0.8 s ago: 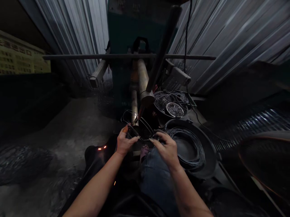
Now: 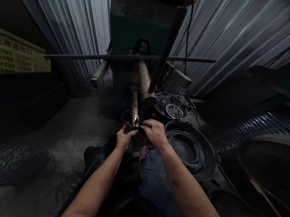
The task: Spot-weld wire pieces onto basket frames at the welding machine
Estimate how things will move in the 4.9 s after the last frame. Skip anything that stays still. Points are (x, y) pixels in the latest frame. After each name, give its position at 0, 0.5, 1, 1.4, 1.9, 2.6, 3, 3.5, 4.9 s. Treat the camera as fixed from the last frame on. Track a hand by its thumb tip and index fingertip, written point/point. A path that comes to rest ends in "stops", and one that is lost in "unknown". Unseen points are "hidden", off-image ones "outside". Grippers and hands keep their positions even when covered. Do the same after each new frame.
left hand: (137, 131)/(132, 124) (137, 133)/(132, 127) (132, 129)/(130, 127) (133, 130)/(132, 130) (131, 131)/(134, 134) (130, 128)/(135, 135) (141, 138)/(136, 126) (140, 138)/(134, 126) (135, 133)/(128, 125)
right hand: (143, 125)/(139, 127) (153, 141)/(152, 136) (146, 130)/(143, 132) (146, 127)/(143, 128) (149, 136)/(148, 133) (147, 129)/(145, 129) (154, 143)/(152, 142) (150, 135)/(147, 136) (148, 137)/(146, 137)

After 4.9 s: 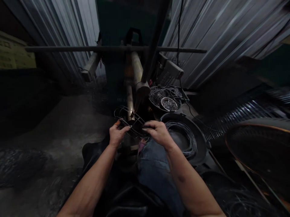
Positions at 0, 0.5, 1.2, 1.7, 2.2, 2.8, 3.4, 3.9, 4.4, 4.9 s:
round wire basket frame: (131, 123) (130, 120) (130, 124) (130, 124) (130, 122) (132, 122) (130, 121) (131, 122) (131, 124) (207, 155)
left hand: (130, 126)/(124, 119) (129, 121)/(124, 117) (122, 123)/(121, 124) (123, 123)/(122, 124) (124, 120)/(123, 122) (125, 121)/(125, 123) (121, 122)/(125, 126) (122, 123)/(127, 127) (123, 126)/(126, 130) (174, 198)/(170, 169)
right hand: (143, 128)/(141, 128) (140, 120)/(138, 121) (143, 125)/(141, 124) (140, 127)/(138, 126) (142, 125)/(141, 125) (143, 120)/(142, 116) (140, 115)/(139, 115) (139, 114)/(139, 115) (134, 144)/(129, 137) (203, 163)/(211, 161)

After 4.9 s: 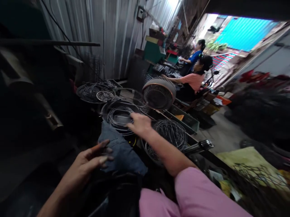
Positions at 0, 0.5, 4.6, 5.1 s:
round wire basket frame: (126, 118) (165, 133) hidden hidden
left hand: (107, 157)/(106, 143) (82, 154)/(81, 150) outside outside
right hand: (126, 124)/(130, 119) (169, 132)/(174, 134) unknown

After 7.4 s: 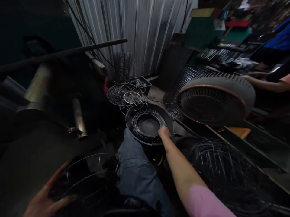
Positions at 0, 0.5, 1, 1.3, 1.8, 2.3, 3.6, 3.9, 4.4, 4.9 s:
round wire basket frame: (91, 177) (88, 181) (88, 181) (88, 181) (88, 181) (88, 181) (83, 174) (82, 156) (87, 147) (85, 142)
thin wire ring: (149, 125) (153, 126) (156, 142) (158, 144) (165, 158) (157, 173) (68, 173) (68, 156) (75, 145) (72, 140)
left hand: (75, 189)/(68, 164) (74, 185)/(56, 164) (137, 164)/(129, 144) (147, 174)/(148, 148) (150, 188)/(157, 182) (129, 210)/(135, 201) (60, 193)/(52, 166) (60, 171)/(50, 154) (67, 161)/(65, 149) (66, 155)/(60, 145)
right hand: (158, 129)/(161, 130) (168, 126)/(169, 126) (176, 134)/(182, 138) (180, 134)/(188, 136) (178, 139)/(180, 140) (162, 134)/(158, 125) (64, 157)/(61, 156) (76, 148)/(81, 146) (87, 139)/(90, 139) (83, 134)/(87, 134)

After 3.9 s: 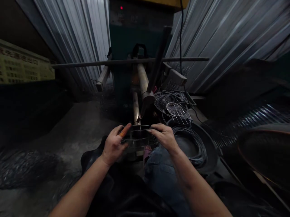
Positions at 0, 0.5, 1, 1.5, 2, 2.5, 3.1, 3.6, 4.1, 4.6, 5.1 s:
round wire basket frame: (138, 137) (140, 132) (140, 127) (140, 125) (138, 123) (138, 125) (137, 125) (136, 124) (138, 125) stops
thin wire ring: (138, 131) (140, 126) (139, 122) (138, 119) (137, 118) (138, 120) (137, 121) (138, 120) (141, 121) (140, 122) (141, 123)
left hand: (127, 139)/(130, 124) (129, 134)/(133, 126) (129, 130)/(132, 121) (129, 128)/(131, 119) (129, 126)/(132, 117) (130, 127)/(130, 117) (128, 129)/(124, 118) (144, 132)/(130, 122) (143, 131)/(133, 122) (141, 129)/(134, 124) (139, 129)/(133, 126)
right hand: (148, 129)/(148, 129) (151, 126)/(152, 127) (149, 121)/(150, 122) (148, 120)/(150, 120) (147, 119)/(149, 119) (148, 118)/(150, 119) (155, 120)/(156, 118) (156, 125)/(156, 124) (151, 126)/(148, 128) (147, 122)/(144, 124) (153, 134)/(151, 135)

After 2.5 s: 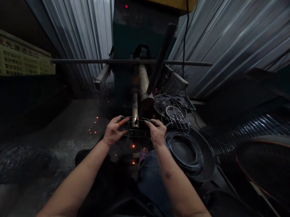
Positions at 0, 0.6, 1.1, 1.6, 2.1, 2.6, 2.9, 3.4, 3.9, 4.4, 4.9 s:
left hand: (127, 129)/(128, 118) (125, 131)/(121, 119) (141, 134)/(128, 123) (140, 133)/(130, 123) (138, 132)/(132, 126) (136, 131)/(131, 127) (133, 128)/(130, 127) (132, 129)/(131, 129) (127, 127)/(131, 129) (138, 141)/(133, 130) (138, 135)/(130, 123)
right hand: (146, 120)/(148, 122) (153, 123)/(155, 121) (154, 128)/(154, 126) (149, 129)/(145, 131) (145, 125)/(142, 126) (150, 138)/(148, 139) (144, 126)/(142, 126) (151, 134)/(151, 132) (145, 127)/(143, 127) (156, 139)/(155, 137) (145, 130)/(142, 131)

